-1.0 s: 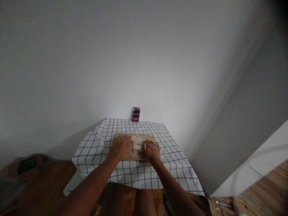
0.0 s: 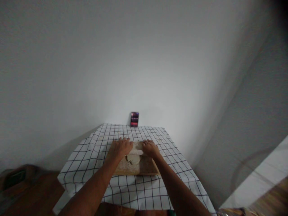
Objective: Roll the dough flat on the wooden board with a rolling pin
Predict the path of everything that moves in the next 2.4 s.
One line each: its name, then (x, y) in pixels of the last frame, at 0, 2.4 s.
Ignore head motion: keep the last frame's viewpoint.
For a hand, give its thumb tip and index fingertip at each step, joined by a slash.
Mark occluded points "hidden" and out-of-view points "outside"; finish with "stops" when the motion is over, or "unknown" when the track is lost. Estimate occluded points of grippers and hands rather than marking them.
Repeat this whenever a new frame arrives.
right hand: (144, 144)/(143, 143) (145, 150)/(144, 153)

